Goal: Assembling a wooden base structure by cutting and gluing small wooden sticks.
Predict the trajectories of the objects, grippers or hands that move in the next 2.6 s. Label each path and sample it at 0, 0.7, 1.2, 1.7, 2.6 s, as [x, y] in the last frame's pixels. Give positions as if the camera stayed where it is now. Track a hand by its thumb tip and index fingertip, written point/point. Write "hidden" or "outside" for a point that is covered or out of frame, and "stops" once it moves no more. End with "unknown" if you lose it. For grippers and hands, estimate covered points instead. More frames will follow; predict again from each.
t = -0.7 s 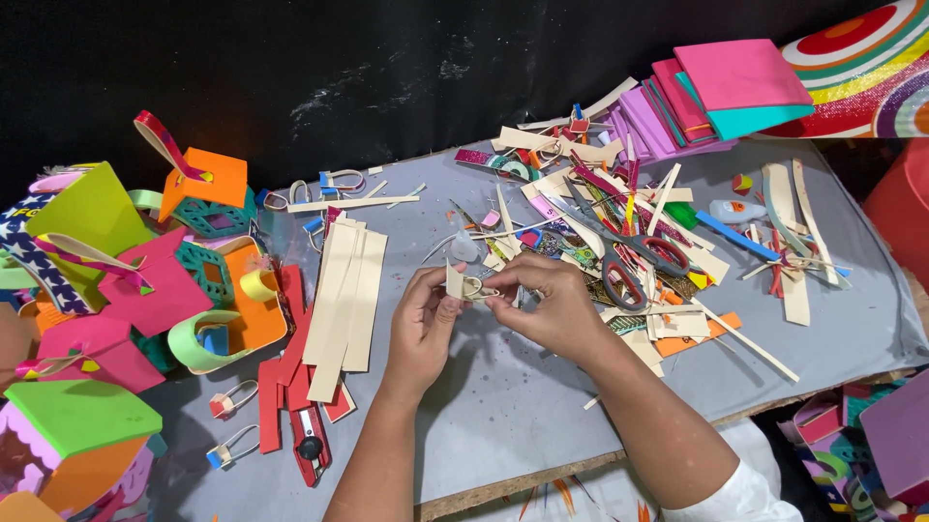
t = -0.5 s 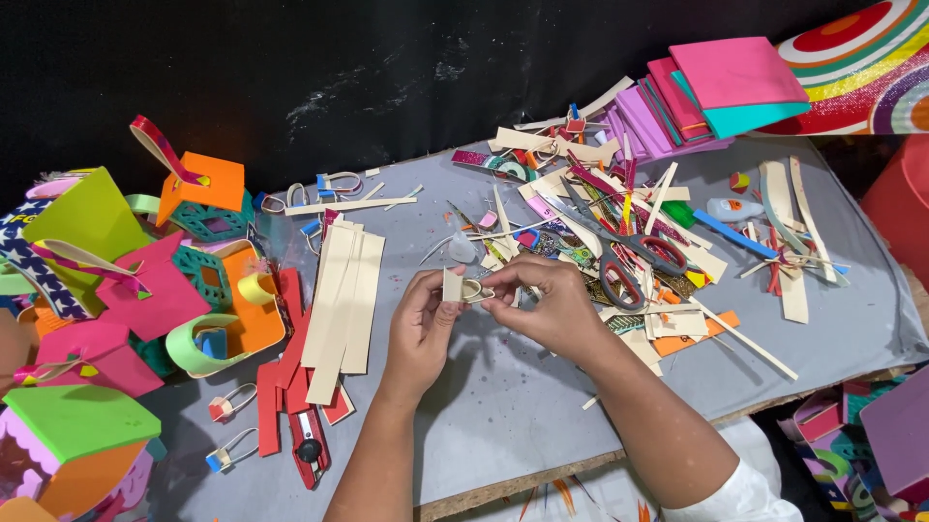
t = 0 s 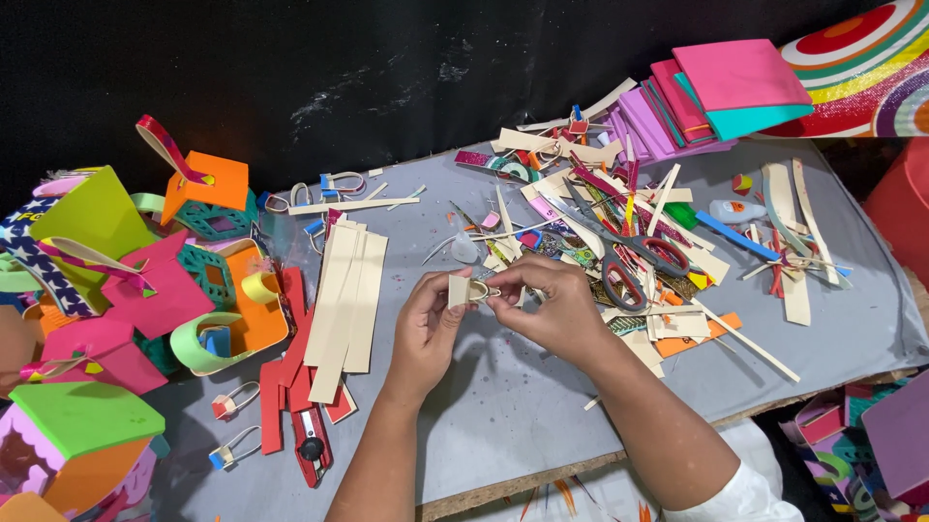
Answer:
wide cream strip with small loop: [462, 290] [465, 290] [462, 288] [448, 280] [431, 292]
short thin cream stick: [492, 291] hidden hidden hidden [469, 284]
left hand: [458, 296]/[468, 267] [457, 294]/[470, 268] [465, 296]/[471, 268] [464, 296]/[439, 260] [410, 290]/[419, 278]

